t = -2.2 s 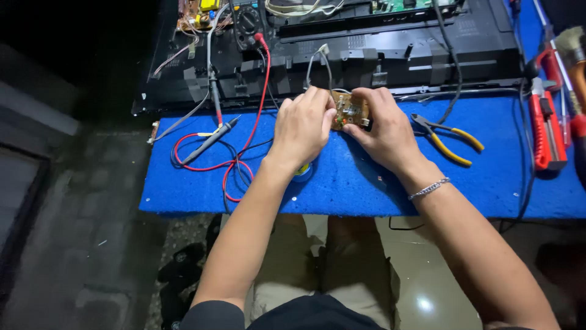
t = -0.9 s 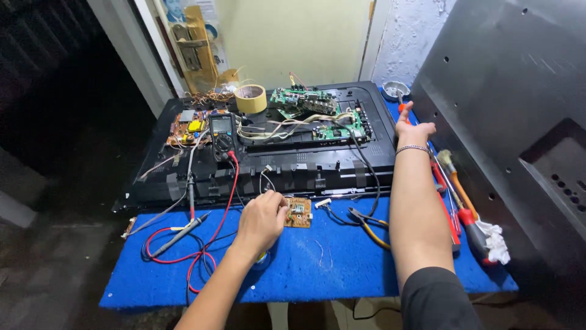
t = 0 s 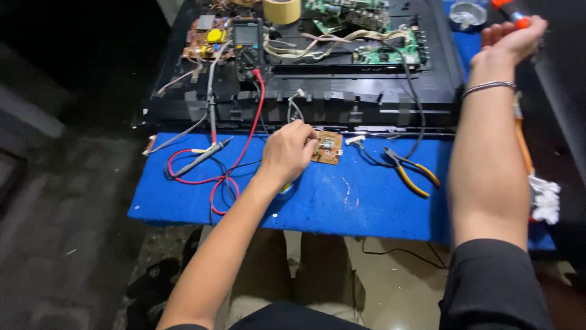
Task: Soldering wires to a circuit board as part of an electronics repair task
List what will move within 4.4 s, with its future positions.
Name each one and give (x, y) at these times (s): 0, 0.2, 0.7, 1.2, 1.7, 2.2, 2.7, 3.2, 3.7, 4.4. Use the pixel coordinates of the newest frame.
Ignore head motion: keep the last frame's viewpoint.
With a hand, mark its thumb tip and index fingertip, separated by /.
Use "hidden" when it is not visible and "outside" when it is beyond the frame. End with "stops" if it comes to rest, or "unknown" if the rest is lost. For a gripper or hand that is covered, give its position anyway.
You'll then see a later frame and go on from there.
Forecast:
orange soldering iron: (509, 9) (562, 7) (508, 71) (409, 143) (390, 149) (388, 150) (388, 150) (388, 150) (392, 150) (511, 104)
left hand: (314, 141)/(311, 141) (316, 143)/(312, 143) (315, 143)/(311, 143) (315, 143)/(312, 143) (316, 144)/(312, 143) (315, 143)/(310, 145) (315, 143)/(311, 144) (316, 143)/(311, 144) (312, 139)/(308, 140) (296, 117)/(296, 118)
right hand: (535, 15)/(517, 23) outside (540, 93)/(521, 63) (409, 135)/(407, 142) (386, 141)/(386, 144) (384, 143)/(385, 145) (384, 143)/(386, 146) (384, 144)/(385, 145) (389, 143)/(389, 145) (526, 99)/(517, 100)

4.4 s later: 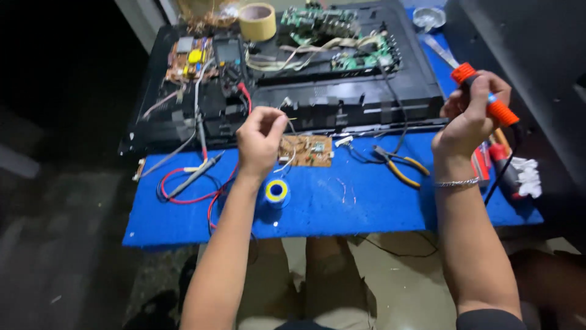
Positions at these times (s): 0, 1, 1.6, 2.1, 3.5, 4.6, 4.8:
orange soldering iron: (473, 84) (490, 33) (460, 82) (436, 90) (391, 114) (386, 117) (386, 117)
blue solder spool with yellow label: (277, 193) (277, 193) (277, 193) (272, 193) (306, 152) stops
right hand: (485, 79)/(478, 81) (492, 21)/(495, 17) (466, 74)/(461, 79) (446, 81)/(443, 88) (389, 105)/(387, 112) (384, 108)/(382, 114) (384, 108)/(383, 114)

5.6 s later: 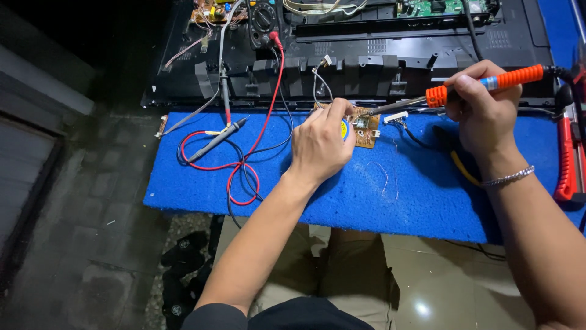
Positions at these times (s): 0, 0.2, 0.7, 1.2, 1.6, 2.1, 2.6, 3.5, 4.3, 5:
orange soldering iron: (456, 91) (455, 90) (454, 92) (455, 91) (461, 89) (464, 90) (467, 85) (508, 73) (507, 69) (514, 60)
blue solder spool with yellow label: (343, 129) (344, 129) (347, 128) (343, 127) (342, 126) (341, 125) (334, 120) (346, 166) stops
left hand: (349, 129)/(347, 114) (349, 130)/(347, 114) (350, 130)/(349, 115) (347, 128)/(346, 112) (348, 127)/(346, 110) (357, 118)/(346, 108) (345, 111)/(336, 111) (374, 185)/(357, 142) (318, 168)/(323, 145) (252, 167)/(253, 156)
right hand: (458, 77)/(451, 87) (456, 77)/(450, 87) (455, 80)/(450, 88) (456, 78)/(450, 87) (463, 75)/(456, 84) (466, 75)/(459, 84) (469, 74)/(460, 83) (523, 55)/(510, 66) (522, 52)/(509, 62) (532, 47)/(520, 53)

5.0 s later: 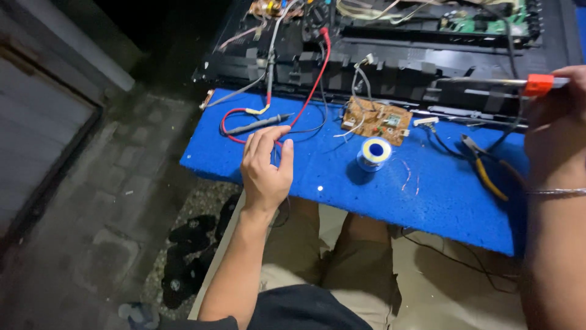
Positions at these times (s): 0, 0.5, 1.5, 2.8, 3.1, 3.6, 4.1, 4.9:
orange soldering iron: (551, 84) outside outside hidden hidden hidden hidden hidden
blue solder spool with yellow label: (375, 154) (375, 154) (375, 154) (375, 154) (407, 141) (427, 162) (434, 171) (434, 171)
small brown circuit board with wires: (376, 120) (376, 120) (376, 120) (376, 120) (376, 120) (376, 120) (355, 123) (398, 113)
left hand: (288, 142)/(291, 132) (301, 173)/(303, 166) (295, 175)/(303, 170) (288, 181)/(292, 173) (244, 202)/(246, 190) (234, 221)/(238, 214) (235, 229)/(238, 224) (242, 210)/(247, 203)

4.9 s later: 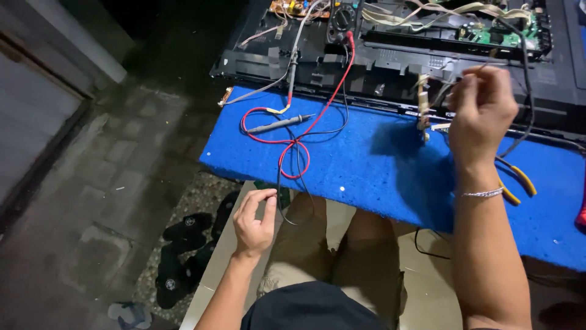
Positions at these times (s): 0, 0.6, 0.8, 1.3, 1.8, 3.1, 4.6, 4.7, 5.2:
small brown circuit board with wires: (424, 108) (381, 126) (377, 125) (394, 130) stops
yellow-handled cutting pliers: (515, 180) (515, 180) (515, 180) (515, 180) (515, 180) (538, 175) (521, 165) (518, 165) (516, 181)
left hand: (271, 198)/(275, 192) (301, 172)/(291, 156) (300, 167)/(296, 154) (273, 152)/(269, 143) (275, 155)/(272, 147) (280, 157)/(279, 149) (360, 143)/(355, 127) (360, 143)/(354, 128) (358, 148)/(354, 124)
right hand: (470, 78)/(463, 77) (375, 133)/(376, 128) (376, 135)/(376, 127) (433, 95)/(426, 87) (535, 81)/(524, 77) (525, 165)/(525, 179) (511, 179)/(500, 185) (507, 178)/(499, 182) (496, 179)/(499, 188)

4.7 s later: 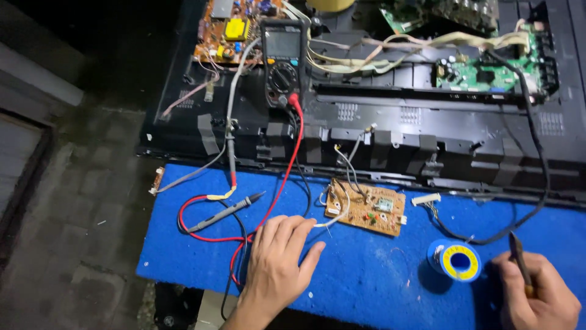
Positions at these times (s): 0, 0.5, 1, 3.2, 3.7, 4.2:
small brown circuit board with wires: (365, 207) (365, 207) (366, 212) hidden (382, 173) (382, 173)
yellow-handled cutting pliers: (522, 266) (515, 290) (519, 286) hidden hidden (495, 231)
left hand: (322, 243)/(313, 223) (321, 249)/(313, 217) (346, 233)/(343, 213) outside outside/(327, 328) outside/(325, 327)
right hand: (508, 260)/(498, 261) (495, 265)/(499, 275) (493, 259)/(497, 276) unknown

